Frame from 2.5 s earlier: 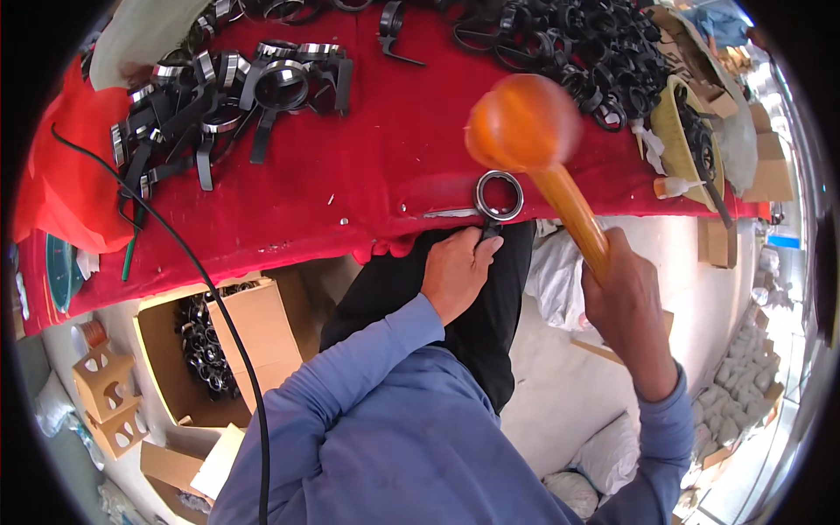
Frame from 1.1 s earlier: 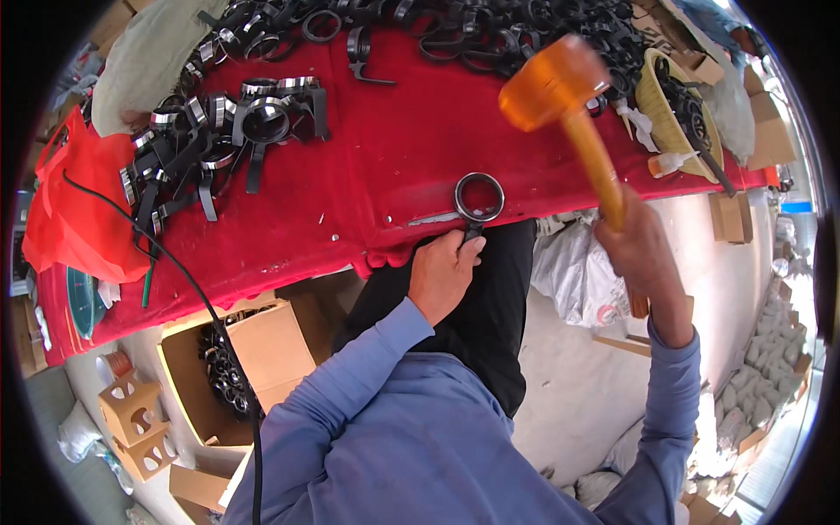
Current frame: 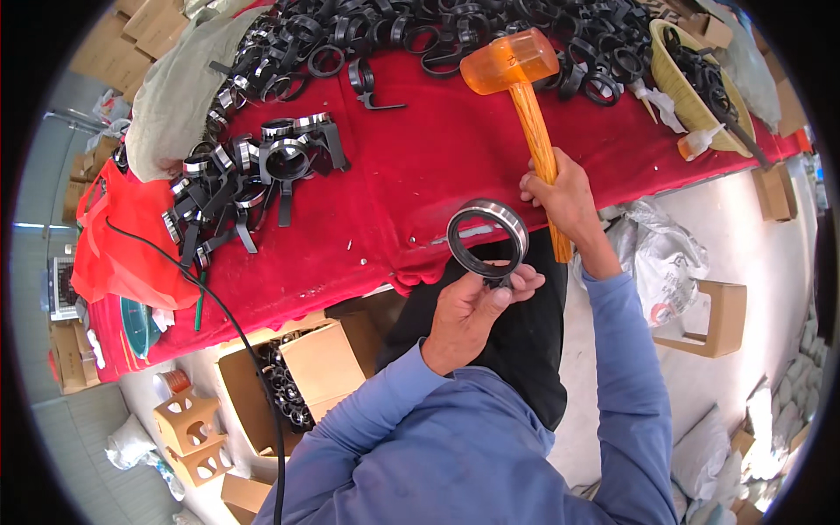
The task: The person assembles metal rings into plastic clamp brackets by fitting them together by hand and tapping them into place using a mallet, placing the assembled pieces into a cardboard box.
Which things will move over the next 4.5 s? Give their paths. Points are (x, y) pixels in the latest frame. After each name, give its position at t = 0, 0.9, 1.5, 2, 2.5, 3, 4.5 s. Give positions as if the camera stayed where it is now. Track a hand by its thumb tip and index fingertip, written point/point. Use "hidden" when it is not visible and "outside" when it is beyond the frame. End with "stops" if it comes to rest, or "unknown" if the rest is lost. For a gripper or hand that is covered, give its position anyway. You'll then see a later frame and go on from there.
orange mallet with wooden handle: (526, 105) (523, 107) (522, 104) (525, 108) (526, 108) (527, 108) (588, 143)
black clamp bracket with metal ring: (488, 240) (492, 242) (482, 221) (292, 388) hidden hidden hidden
black clamp bracket with metal ring: (286, 161) (286, 161) (286, 161) (286, 161) (286, 161) (251, 182) (486, 214)
left hand: (506, 288)/(519, 281) (510, 285)/(521, 260) (494, 275)/(512, 275) (305, 407)/(295, 405) (307, 216)/(283, 211) (283, 191)/(284, 196) (498, 255)/(508, 260)
right hand: (527, 177)/(533, 168) (526, 176)/(534, 172) (524, 175)/(532, 172) (528, 177)/(534, 170) (529, 174)/(533, 167) (528, 174)/(533, 167) (565, 227)/(577, 221)

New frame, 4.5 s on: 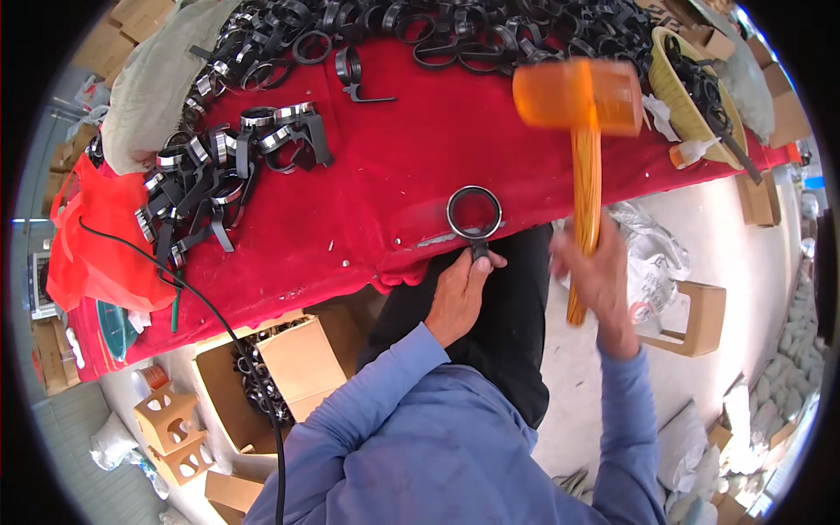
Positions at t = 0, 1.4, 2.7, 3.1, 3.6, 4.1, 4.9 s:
orange mallet with wooden handle: (585, 147) (538, 237) (559, 206) (582, 242) (531, 252) (567, 155) (556, 165)
black clamp bracket with metal ring: (474, 214) hidden (483, 212) (483, 214) (467, 223) (479, 214) (469, 283)
left hand: (485, 257)/(494, 261) (495, 259)/(493, 265) (487, 253)/(491, 265) (483, 255)/(485, 268) (489, 258)/(485, 264) (488, 258)/(487, 267) (479, 329)/(492, 290)
right hand: (556, 232)/(568, 226) (557, 296)/(567, 279) (590, 280)/(599, 268) (573, 302)/(588, 295) (555, 308)/(566, 292) (582, 262)/(594, 247) (498, 287)/(514, 260)

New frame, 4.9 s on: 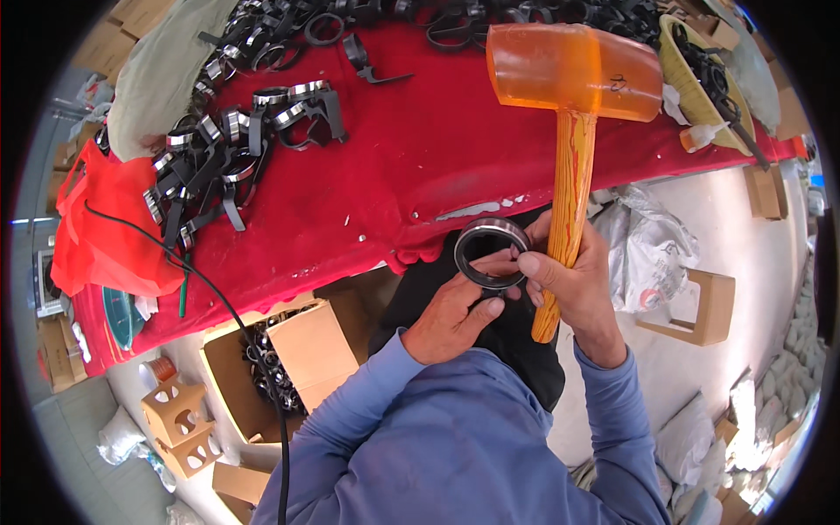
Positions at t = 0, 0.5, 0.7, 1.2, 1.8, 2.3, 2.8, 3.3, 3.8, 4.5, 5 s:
orange mallet with wooden handle: (575, 138) (508, 164) (509, 167) (510, 171) (518, 164) (574, 151) (628, 150) (599, 145) (504, 90) (506, 90) (498, 86)
black clamp bracket with metal ring: (492, 253) (450, 284) (451, 287) (451, 282) (454, 271) (480, 211) (485, 208) (497, 224) (438, 283) hidden hidden
left hand: (501, 302)/(512, 265) (420, 293)/(439, 277) (418, 286)/(444, 281) (423, 277)/(449, 268) (454, 299)/(446, 257) (509, 247)/(484, 232) (509, 237)/(499, 224) (515, 255)/(504, 237) (444, 325)/(443, 295) (348, 257)/(331, 256) (312, 103)/(285, 104)
right hand: (521, 257)/(535, 232) (484, 278)/(489, 259) (482, 285)/(489, 260) (479, 278)/(488, 260) (481, 272)/(492, 248) (551, 234)/(565, 227) (609, 274)/(630, 257) (585, 238)/(598, 232) (506, 156)/(517, 153) (508, 159)/(519, 157) (504, 153)/(515, 153)

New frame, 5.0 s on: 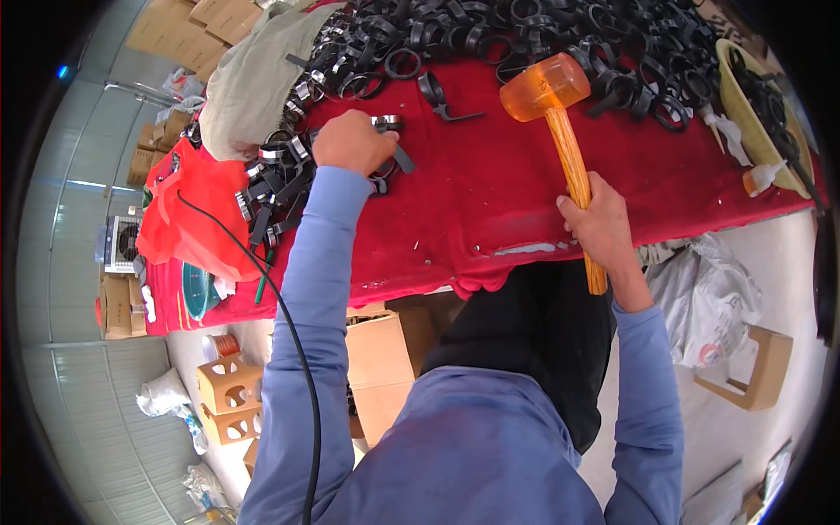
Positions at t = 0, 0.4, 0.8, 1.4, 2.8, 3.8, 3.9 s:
orange mallet with wooden handle: (559, 129) (568, 132) (561, 128) (640, 262) (601, 157) (620, 205) (633, 194)
black clamp bracket with metal ring: (381, 125) (411, 111) (523, 235) (546, 234) (548, 231) (545, 239) (545, 239)
left hand: (390, 136)/(367, 135) (424, 173)/(408, 175) (541, 284)/(535, 279) (555, 282)/(555, 278) (563, 278)/(552, 282) (555, 285)/(546, 290) (553, 284)/(544, 288)
right hand: (563, 196)/(575, 196) (567, 199)/(579, 198) (563, 197)/(574, 192) (611, 330)/(627, 326) (627, 271)/(642, 255) (639, 289)/(651, 278) (643, 285)/(656, 274)

